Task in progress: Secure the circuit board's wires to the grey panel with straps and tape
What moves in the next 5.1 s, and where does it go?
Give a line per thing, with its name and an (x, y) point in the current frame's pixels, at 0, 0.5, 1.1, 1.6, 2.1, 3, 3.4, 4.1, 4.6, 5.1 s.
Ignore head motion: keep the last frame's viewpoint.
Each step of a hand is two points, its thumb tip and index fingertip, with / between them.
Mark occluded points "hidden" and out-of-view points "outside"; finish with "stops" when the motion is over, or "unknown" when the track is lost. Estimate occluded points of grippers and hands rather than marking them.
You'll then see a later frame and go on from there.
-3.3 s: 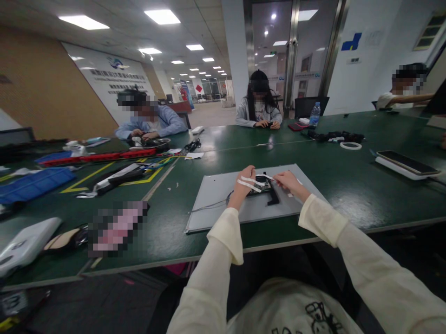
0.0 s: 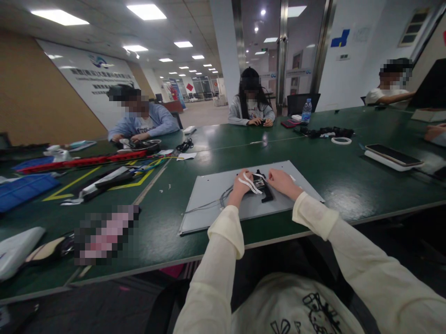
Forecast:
white tape strip: (251, 182) (250, 182) (243, 177) (250, 167) (261, 172) (268, 187) stops
white tape strip: (247, 185) (247, 185) (244, 183) (238, 181) (240, 183) (254, 202) stops
left hand: (251, 176)/(254, 177) (251, 175)/(254, 175) (242, 161)/(245, 159) (239, 160)/(245, 161) (259, 170)/(256, 176) (261, 188)/(262, 185) (261, 191)/(261, 189) (259, 194)/(258, 191) stops
right hand: (270, 179)/(271, 180) (271, 178)/(271, 179) (257, 180)/(255, 182) (262, 172)/(261, 175) (265, 170)/(266, 174) (274, 184)/(274, 188) (271, 188)/(276, 190) (278, 187)/(278, 183) stops

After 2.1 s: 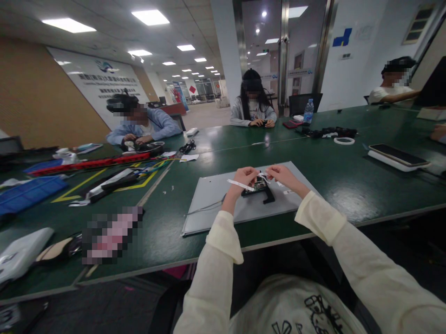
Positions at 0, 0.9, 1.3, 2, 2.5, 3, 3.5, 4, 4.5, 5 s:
white tape strip: (262, 173) (270, 188) stops
white tape strip: (241, 185) (256, 203) stops
left hand: (260, 171)/(257, 177) (263, 189)/(264, 186) (263, 192)/(263, 190) (261, 195)/(260, 192) (260, 195)/(260, 193) (259, 195)/(260, 193) (260, 195)/(261, 194) stops
right hand: (266, 171)/(267, 175) (275, 185)/(276, 189) (273, 189)/(278, 191) (279, 188)/(279, 184) (278, 186)/(279, 183) (279, 189)/(279, 186) (281, 183)/(281, 182) (277, 186)/(281, 189) stops

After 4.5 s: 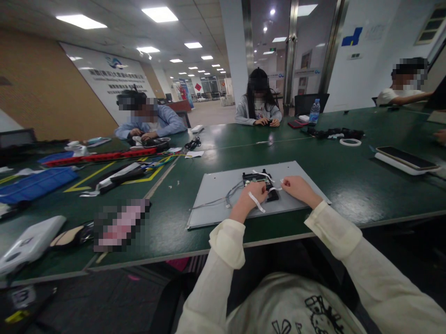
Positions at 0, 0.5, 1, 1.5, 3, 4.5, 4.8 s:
white tape strip: (256, 201) (257, 201) (258, 201) (254, 197) (253, 175) (230, 189) (228, 189)
left hand: (266, 193)/(264, 193) (267, 192)/(264, 193) (268, 191)/(264, 192) (265, 183)/(263, 187) (247, 170)/(250, 179) (229, 184)/(227, 182) (230, 184)/(228, 181)
right hand: (283, 185)/(286, 189) (282, 186)/(288, 187) (278, 188)/(282, 190) (281, 180)/(283, 184) (259, 183)/(253, 181) (238, 196)/(234, 197) (236, 198)/(233, 198)

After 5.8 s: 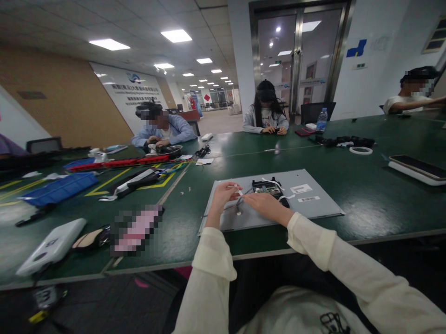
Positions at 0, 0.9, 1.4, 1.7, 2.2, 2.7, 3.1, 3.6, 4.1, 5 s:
left hand: (241, 187)/(238, 187) (242, 185)/(239, 184) (243, 189)/(241, 185) (243, 189)/(241, 187) (241, 193)/(244, 192) (241, 193)/(243, 196) (241, 194)/(243, 195) (240, 193)/(242, 193) stops

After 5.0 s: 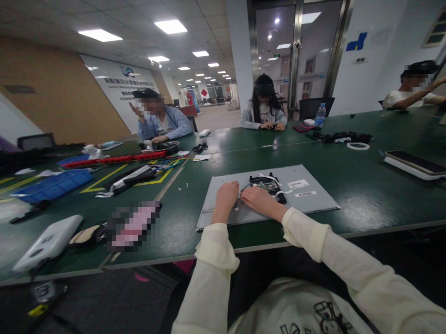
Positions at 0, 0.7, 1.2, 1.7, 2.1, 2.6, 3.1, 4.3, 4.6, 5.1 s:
left hand: (237, 186)/(237, 188) (235, 186)/(235, 188) (236, 188)/(238, 188) (238, 189)/(240, 189) (236, 191)/(237, 186) (231, 189)/(233, 188) (226, 181)/(227, 181) (231, 187)/(233, 187) (235, 187)/(239, 184) (236, 192)/(241, 186)
right hand: (243, 199)/(244, 201) (243, 199)/(243, 200) (243, 201)/(244, 202) (243, 203)/(244, 205) (245, 206)/(245, 207) (245, 212)/(245, 212) (252, 193)/(245, 190) (253, 193)/(245, 190) (248, 202)/(240, 199) (247, 205)/(240, 202)

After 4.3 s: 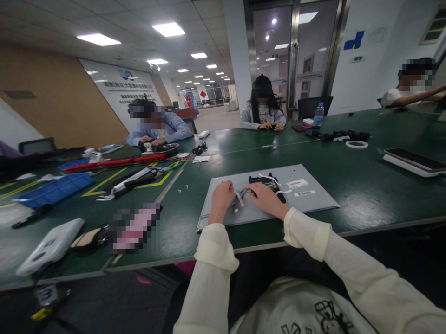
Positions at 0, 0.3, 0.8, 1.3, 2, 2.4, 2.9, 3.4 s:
grey panel with circuit board and wires: (265, 194) (265, 194) (265, 194) (265, 194) (265, 194) (280, 184) (315, 178) (343, 177)
left hand: (231, 188)/(233, 188) (235, 188)/(238, 185) (235, 193)/(240, 187) (235, 193)/(240, 187) (225, 183)/(228, 179) (226, 184)/(228, 181) (227, 184)/(230, 183) (228, 186)/(231, 186)
right hand: (252, 194)/(245, 191) (248, 203)/(240, 200) (246, 206)/(239, 202) (245, 207)/(238, 202) (242, 222)/(234, 206) (245, 199)/(241, 188) (272, 174)/(275, 167) (294, 165)/(298, 161)

